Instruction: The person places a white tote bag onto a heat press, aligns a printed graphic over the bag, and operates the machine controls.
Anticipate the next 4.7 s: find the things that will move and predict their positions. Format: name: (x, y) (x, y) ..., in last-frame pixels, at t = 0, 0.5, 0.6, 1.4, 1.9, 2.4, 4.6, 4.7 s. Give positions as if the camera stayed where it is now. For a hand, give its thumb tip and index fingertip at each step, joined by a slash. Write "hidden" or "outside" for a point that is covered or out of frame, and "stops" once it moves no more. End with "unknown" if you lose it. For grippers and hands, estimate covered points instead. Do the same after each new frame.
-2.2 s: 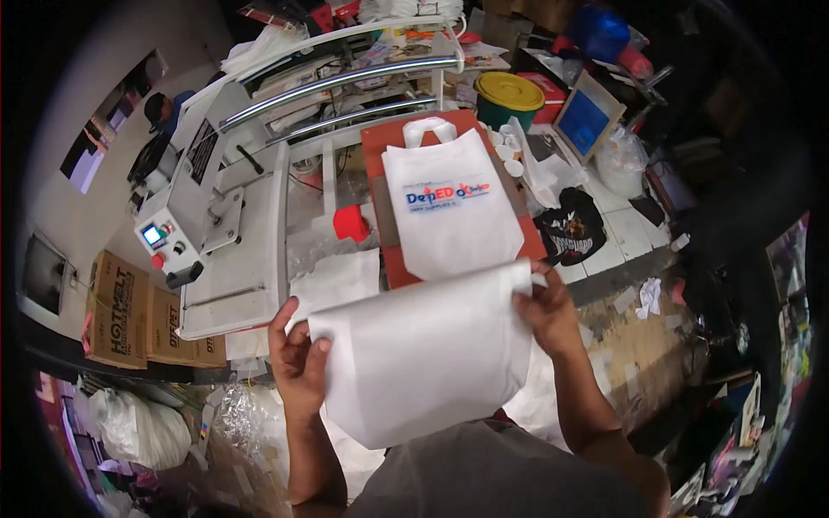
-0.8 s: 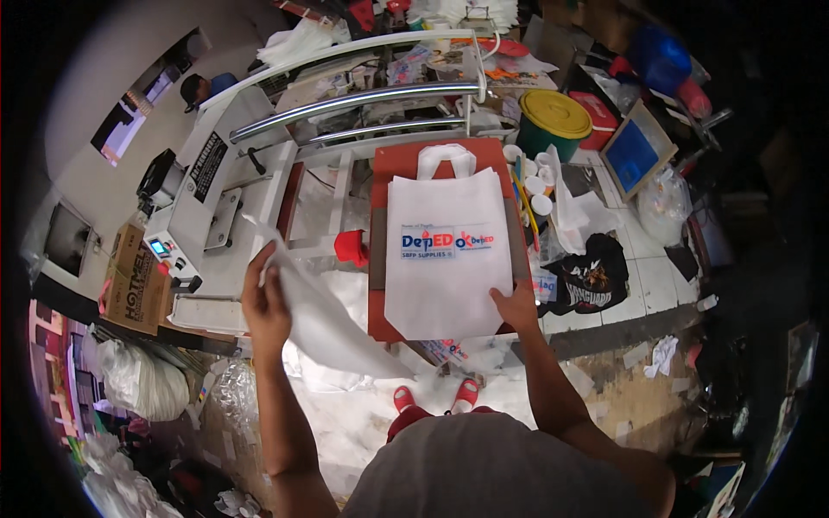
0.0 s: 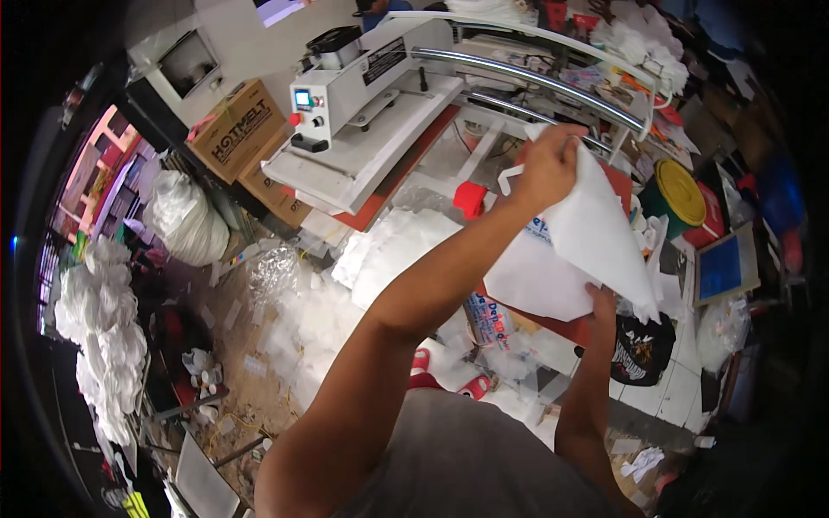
blank white tote bag: (596, 220) (595, 182) (579, 206) (521, 367) hidden hidden (576, 230) (575, 228)
printed white tote bag: (538, 265) (638, 336) (646, 392) (311, 508) outside outside hidden hidden
left hand: (577, 135)/(585, 126) (506, 131)/(509, 109) (492, 187)/(498, 169) (406, 470)/(438, 494) outside outside (498, 243)/(494, 233) (500, 241)/(497, 229)
right hand: (589, 280)/(601, 263) (675, 371)/(683, 356) (669, 426)/(679, 412) outside outside outside (599, 276)/(606, 269) (599, 274)/(605, 267)

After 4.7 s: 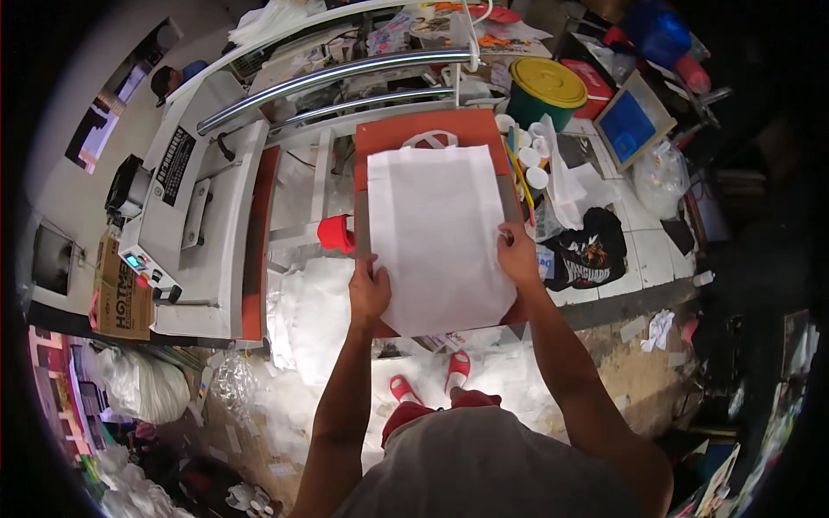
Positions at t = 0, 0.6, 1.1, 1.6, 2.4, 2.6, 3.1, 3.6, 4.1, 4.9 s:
blank white tote bag: (438, 240) (439, 240) (442, 233) (446, 222) (443, 243) stops
left hand: (381, 268)/(372, 258) (377, 269)/(370, 256) (419, 172)/(409, 153) (413, 120)/(400, 97) (380, 292)/(372, 286) (384, 288)/(372, 281) (416, 284)/(408, 258) (384, 290)/(373, 285) (402, 305)/(390, 285) (409, 327)/(401, 299)
right hand: (503, 235)/(506, 224) (498, 237)/(498, 227) (448, 255)/(450, 233) (448, 255)/(450, 233) (498, 263)/(509, 248) (507, 273)/(519, 259) (512, 268)/(518, 261) (511, 268)/(516, 263) (512, 268)/(515, 262) (500, 286)/(504, 278)

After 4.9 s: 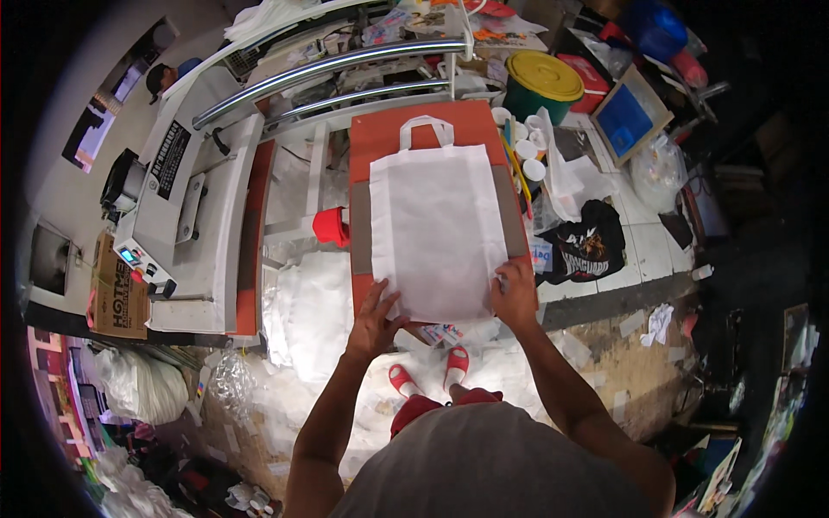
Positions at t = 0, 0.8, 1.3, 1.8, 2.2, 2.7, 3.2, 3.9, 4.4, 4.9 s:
DepED logo transfer sheet: hidden hidden (449, 373) (434, 226) (434, 225) (433, 222) (432, 221) (432, 221) hidden hidden
sliding heat press head: (188, 210) (188, 210) (188, 210) (188, 210) (188, 210) (188, 210) (189, 215) (239, 220) (388, 172) (432, 170)
left hand: (406, 319)/(397, 291) (363, 408)/(360, 398) (434, 358)/(436, 334) (387, 215)/(377, 204) (394, 242)/(386, 216) (382, 251)/(371, 224) (180, 285)/(165, 279) (270, 369)/(267, 358) (280, 451)/(280, 447) (199, 360)/(196, 355)
right hand: (498, 277)/(502, 268) (473, 323)/(477, 319) (482, 323)/(483, 318) (485, 208)/(495, 196) (469, 245)/(474, 223) (478, 243)/(486, 219) (587, 285)/(592, 280) (274, 310)/(267, 295) (342, 249)/(360, 250) (410, 250)/(416, 242)

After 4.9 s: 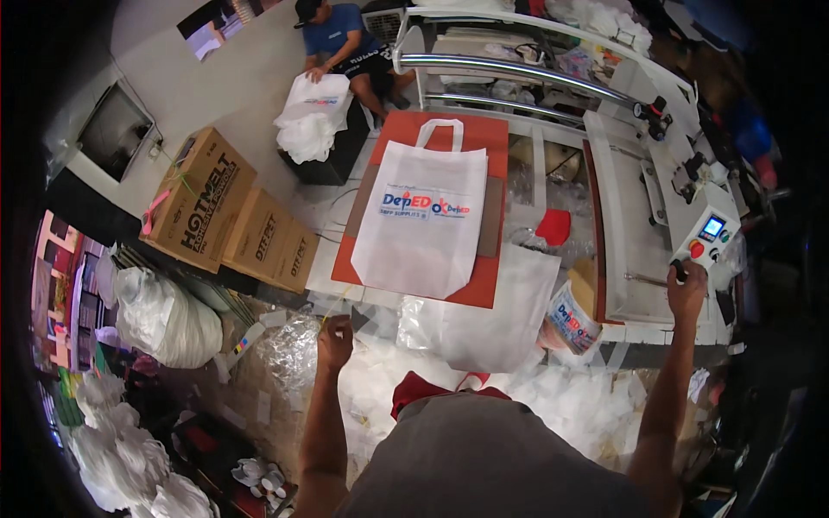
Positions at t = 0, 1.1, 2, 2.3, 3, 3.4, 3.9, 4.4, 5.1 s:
blank white tote bag: (499, 317) (499, 317) (499, 317) (499, 317) (500, 348) (469, 409) (348, 206) (424, 220) (420, 214)
left hand: (348, 322)/(346, 316) (299, 299)/(299, 290) (360, 260)/(361, 246) (320, 288)/(321, 282) (382, 386)/(388, 379) (427, 357)/(431, 332) (233, 171)/(217, 139) (369, 242)/(372, 226) (368, 176)/(368, 166)
right hand: (680, 266)/(687, 262) (409, 232)/(410, 229) (470, 265)/(477, 255) (539, 316)/(541, 314) (525, 370)/(531, 356) (542, 422)/(574, 390) (609, 222)/(629, 173) (474, 256)/(473, 240) (422, 231)/(430, 214)

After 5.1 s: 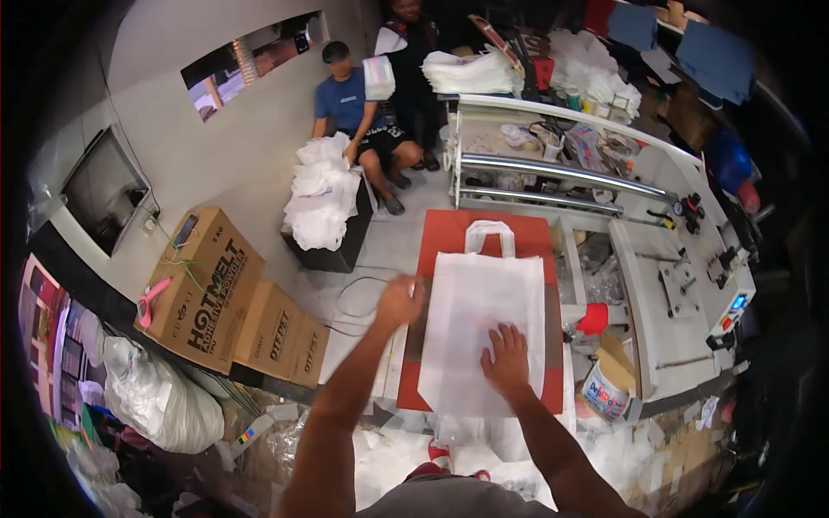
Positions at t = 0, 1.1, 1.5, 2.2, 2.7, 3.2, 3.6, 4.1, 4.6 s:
stack of logo transfer sheets: (378, 78) (378, 78) (378, 78) (336, 151) (261, 221) (463, 411) (660, 418) (692, 418) (692, 432)
left hand: (421, 289)/(418, 276) (370, 133)/(348, 134) (360, 122)/(340, 132) (331, 140)/(331, 148) (283, 218)/(290, 206) (444, 410)/(440, 379) (596, 435)/(589, 421) (617, 448)/(603, 431) (641, 472)/(655, 463)
right hand: (486, 347)/(492, 329) (492, 352)/(497, 331) (491, 352)/(497, 332) (492, 352)/(497, 332) (494, 348)/(497, 330) (501, 424)/(493, 366) (627, 430)/(629, 402) (637, 450)/(627, 418) (652, 419)/(629, 426)

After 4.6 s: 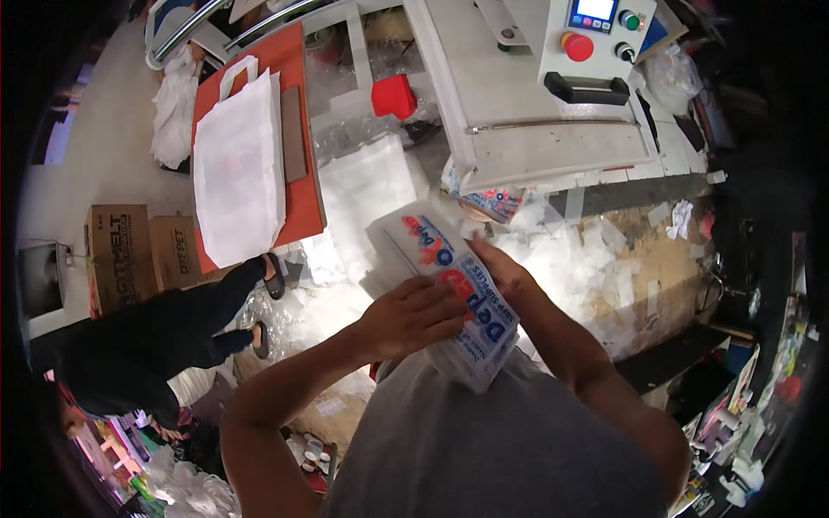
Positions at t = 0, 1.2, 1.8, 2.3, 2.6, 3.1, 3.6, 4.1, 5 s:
stack of logo transfer sheets: (443, 287) (518, 202) (502, 199) (501, 202) (458, 189) stops
left hand: (445, 327)/(468, 316) (492, 202)/(497, 176) (451, 186)/(454, 170) (426, 223)/(429, 207) (341, 260)/(332, 249) (205, 246)/(203, 245) (210, 220)/(205, 215) (215, 216)/(211, 211) (217, 216)/(214, 213)
right hand: (471, 231)/(429, 241) (514, 215)/(509, 205) (493, 209)/(493, 206) (517, 202)/(532, 203) (490, 218)/(500, 213) (328, 186)/(336, 173) (298, 189)/(310, 178) (299, 189)/(311, 177) (301, 182)/(314, 170)

